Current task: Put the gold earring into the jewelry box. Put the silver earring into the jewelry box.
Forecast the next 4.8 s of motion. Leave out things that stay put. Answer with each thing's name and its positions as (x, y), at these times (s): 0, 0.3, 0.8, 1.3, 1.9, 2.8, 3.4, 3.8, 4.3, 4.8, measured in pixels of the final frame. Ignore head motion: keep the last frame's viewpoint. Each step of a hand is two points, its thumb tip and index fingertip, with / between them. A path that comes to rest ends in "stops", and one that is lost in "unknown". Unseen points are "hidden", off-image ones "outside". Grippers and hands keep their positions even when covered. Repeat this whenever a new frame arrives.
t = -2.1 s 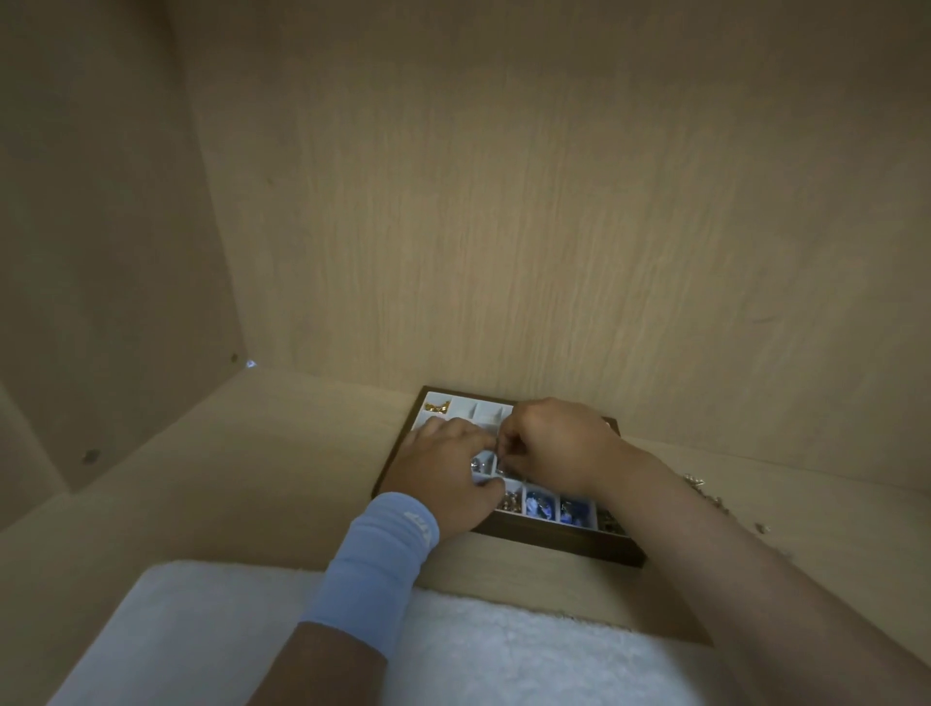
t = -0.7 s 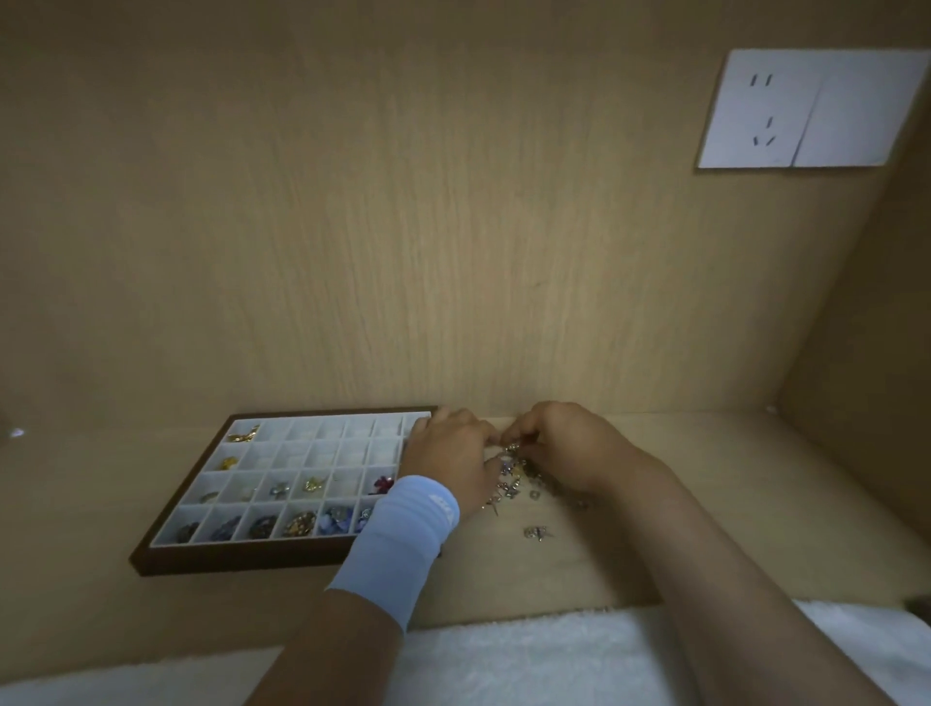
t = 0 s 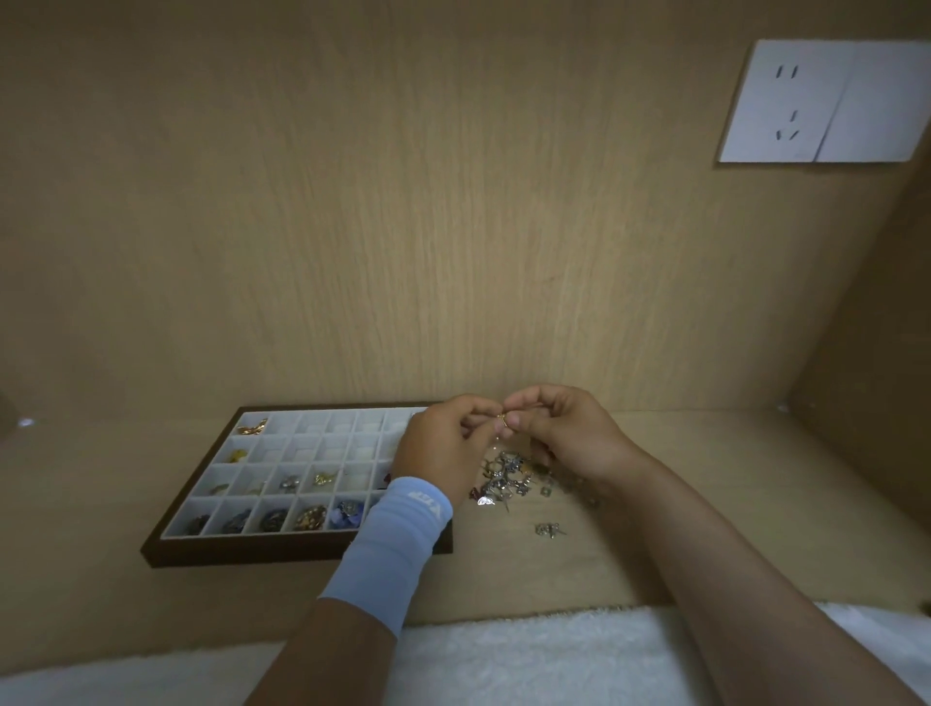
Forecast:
gold earring: (503, 421) (492, 412) (385, 435) (340, 437) (317, 481) hidden hidden (325, 480) (325, 480) hidden
silver earring: hidden hidden hidden hidden hidden hidden hidden (500, 451) (500, 430) (429, 422)
left hand: (502, 421)/(509, 412) (488, 408)/(484, 402) (334, 432)/(357, 427) (337, 471)/(357, 457) (277, 468)/(311, 462) (303, 484)/(324, 477) (388, 441)/(410, 424) (483, 451)/(490, 441) (491, 431)/(494, 419) (420, 421)/(425, 413)
right hand: (507, 420)/(505, 413) (492, 409)/(487, 405) (395, 423)/(391, 423) (347, 426)/(347, 432) (316, 467)/(318, 478) (325, 462)/(322, 474) (501, 419)/(485, 418) (508, 447)/(493, 445) (507, 425)/(501, 431) (440, 421)/(438, 420)

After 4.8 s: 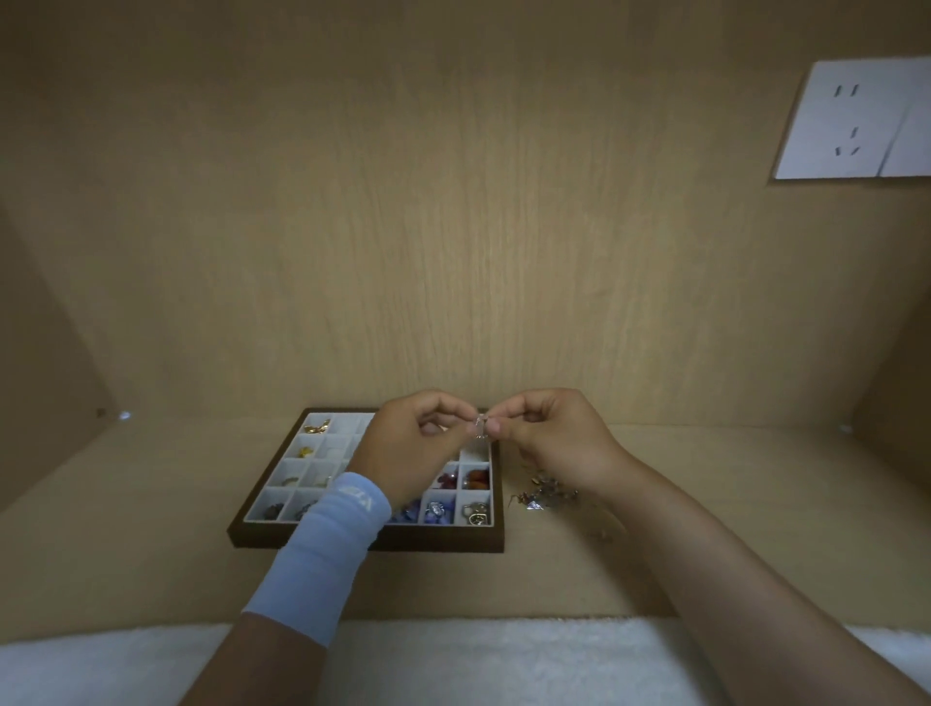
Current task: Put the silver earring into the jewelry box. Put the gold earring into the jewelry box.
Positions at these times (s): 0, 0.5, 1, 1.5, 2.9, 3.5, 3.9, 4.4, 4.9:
silver earring: (482, 426) (409, 467) (404, 478) hidden hidden hidden hidden hidden hidden
gold earring: hidden hidden hidden hidden (486, 438) (463, 428) (467, 425) (482, 433) (480, 444)
left hand: (474, 425)/(478, 418) (366, 460)/(389, 447) (376, 466)/(395, 462) (467, 459)/(483, 450) (483, 446)/(487, 433) (460, 442)/(457, 419) (459, 438)/(459, 425) (479, 441)/(477, 423) (476, 452)/(482, 428)
right hand: (492, 426)/(489, 425) (412, 453)/(412, 464) (405, 464)/(398, 474) (522, 479)/(516, 483) (491, 438)/(486, 432) (472, 415)/(464, 418) (474, 415)/(465, 423) (494, 437)/(489, 434) (540, 492)/(532, 490)

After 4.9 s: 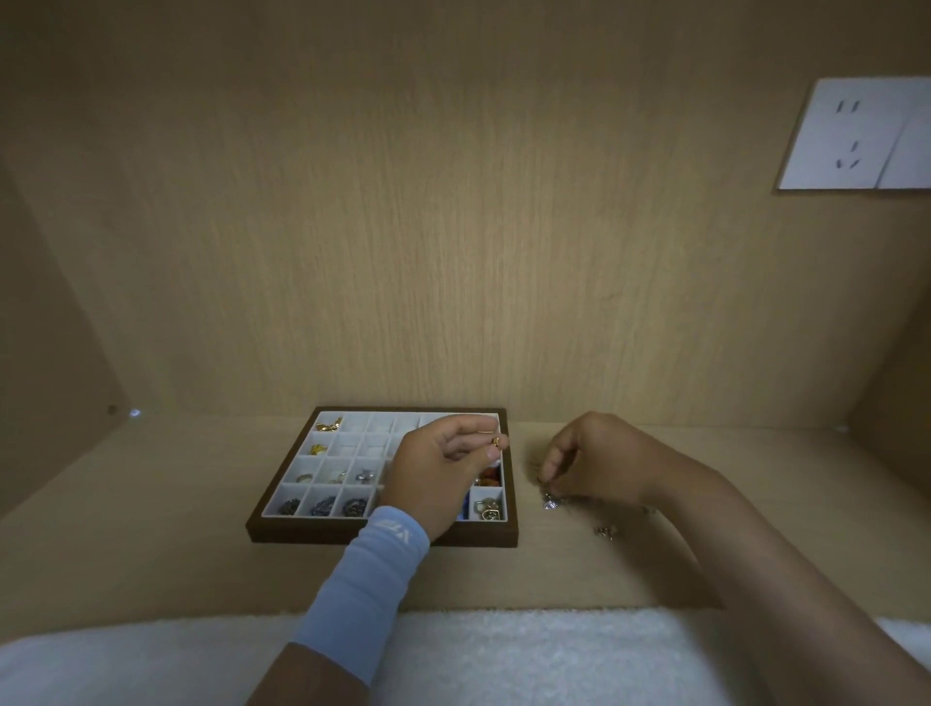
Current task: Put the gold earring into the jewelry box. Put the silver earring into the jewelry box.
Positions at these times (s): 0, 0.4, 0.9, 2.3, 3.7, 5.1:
gold earring: (496, 441) (469, 425) (332, 425) (344, 449) stops
silver earring: hidden hidden hidden hidden (527, 421) (338, 445)
left hand: (493, 449)/(498, 426) (459, 426)/(465, 418) (313, 424)/(332, 413) (514, 445)/(527, 441) (523, 411)/(520, 400) (296, 454)/(323, 424)
right hand: (553, 488)/(546, 486) (470, 430)/(466, 427) (361, 420)/(365, 427) (557, 457)/(547, 458) (529, 414)/(523, 403) (340, 436)/(351, 444)

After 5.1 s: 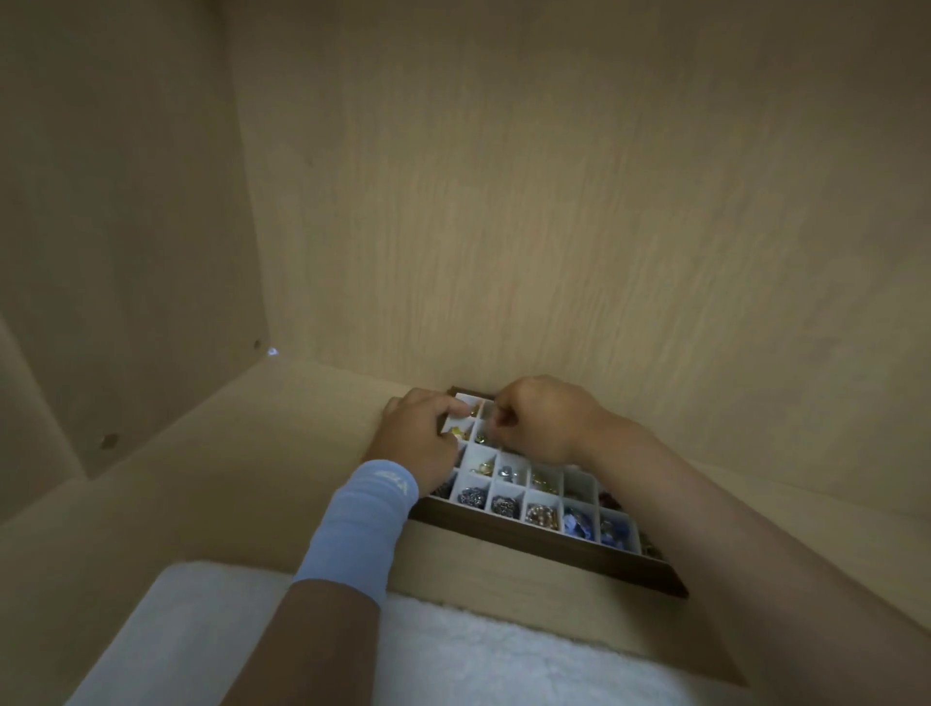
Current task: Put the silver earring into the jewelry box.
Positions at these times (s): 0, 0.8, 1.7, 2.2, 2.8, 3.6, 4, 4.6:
silver earring: hidden hidden (679, 504) (686, 471) (641, 454) (635, 472) (632, 481) (632, 481)
silver earring: hidden hidden hidden hidden hidden (702, 517) (699, 506) (645, 475)
left hand: (441, 433)/(469, 408) (540, 449)/(556, 429) (692, 481)/(695, 480) (700, 478)/(707, 474) (643, 431)/(647, 433) (642, 457)/(634, 464) (635, 448)/(658, 451) (619, 441)/(637, 444)
right hand: (488, 425)/(497, 436) (622, 439)/(619, 446) (697, 504)/(689, 494) (696, 475)/(695, 486) (659, 441)/(655, 453) (699, 522)/(688, 505) (696, 510)/(695, 506) (637, 460)/(635, 473)

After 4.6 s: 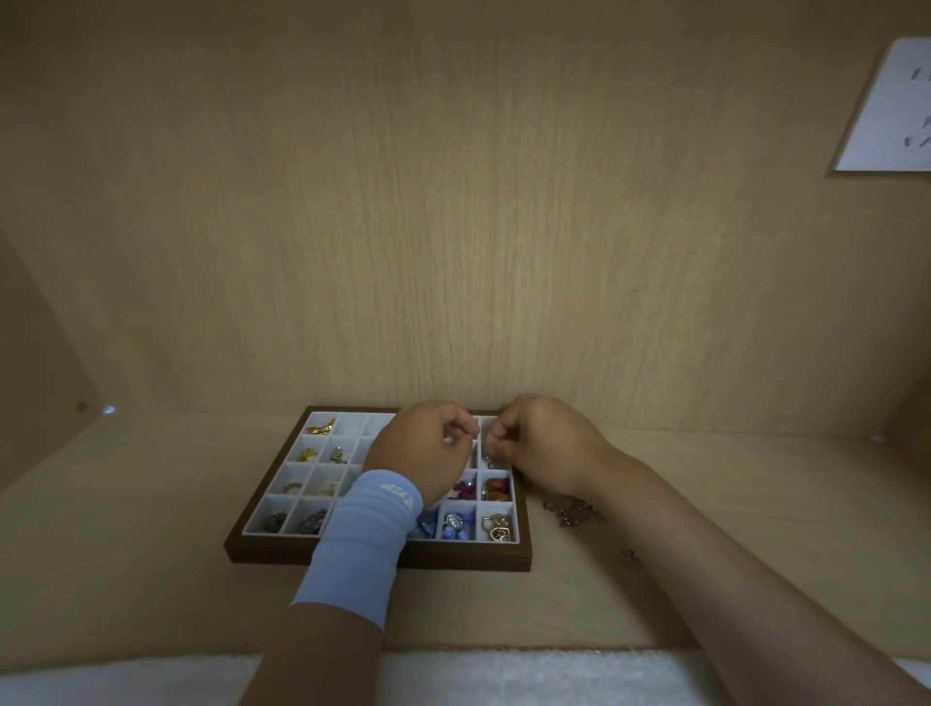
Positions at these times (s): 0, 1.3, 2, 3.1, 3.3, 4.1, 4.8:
silver earring: hidden (532, 436) (489, 433) hidden hidden (493, 461) (493, 461)
silver earring: hidden hidden hidden (567, 474) (572, 481) (515, 419) hidden
left hand: (464, 428)/(481, 428) (538, 446)/(530, 427) (480, 428)/(486, 421) (568, 468)/(571, 476) (568, 469)/(566, 474) (509, 418)/(513, 418) (494, 435)/(507, 426)
right hand: (486, 443)/(487, 456) (532, 434)/(529, 436) (493, 430)/(491, 440) (581, 479)/(563, 465) (576, 479)/(565, 469) (521, 408)/(516, 417) (539, 449)/(534, 455)

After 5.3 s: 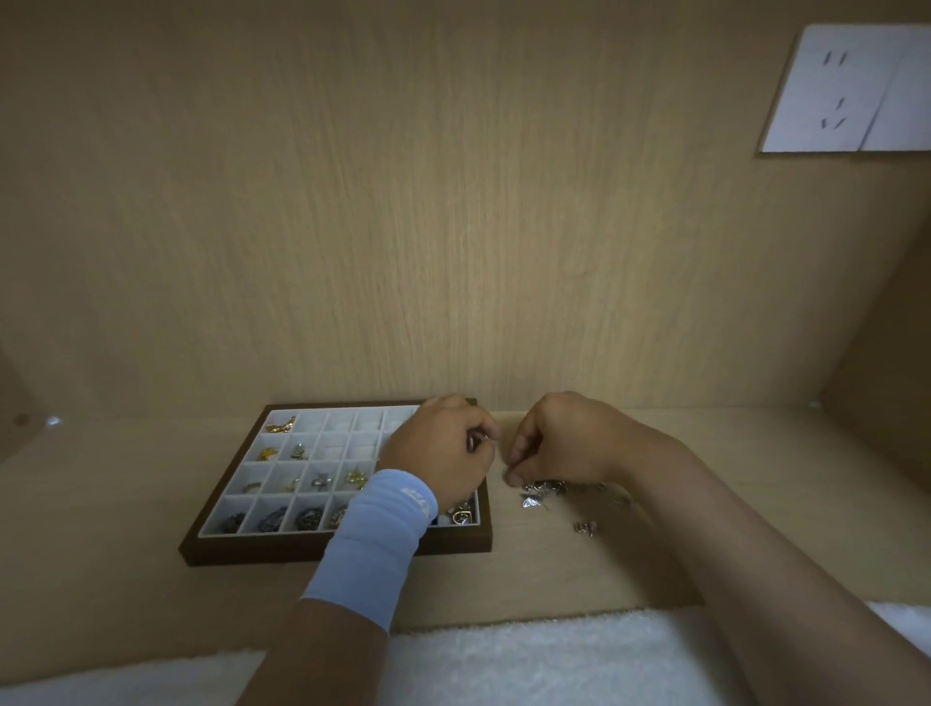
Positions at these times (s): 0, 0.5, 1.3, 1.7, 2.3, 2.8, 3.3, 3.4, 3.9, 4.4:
silver earring: (511, 482) (514, 432) (442, 400) (451, 416) (369, 419) (298, 422) (304, 424) (305, 425) stops
left hand: (491, 436)/(502, 435) (498, 424)/(503, 417) (433, 385)/(437, 382) (431, 419)/(441, 402) (355, 398)/(369, 380) (266, 433)/(293, 405) (314, 415)/(337, 389) (366, 414)/(384, 388) (555, 461)/(557, 455) (540, 467)/(546, 463)
right hand: (508, 478)/(512, 464) (514, 420)/(507, 429) (454, 397)/(441, 391) (455, 409)/(450, 415) (401, 390)/(399, 401) (309, 421)/(306, 426) (387, 400)/(370, 395) (445, 403)/(428, 404) (577, 476)/(557, 478) (569, 479)/(554, 481)

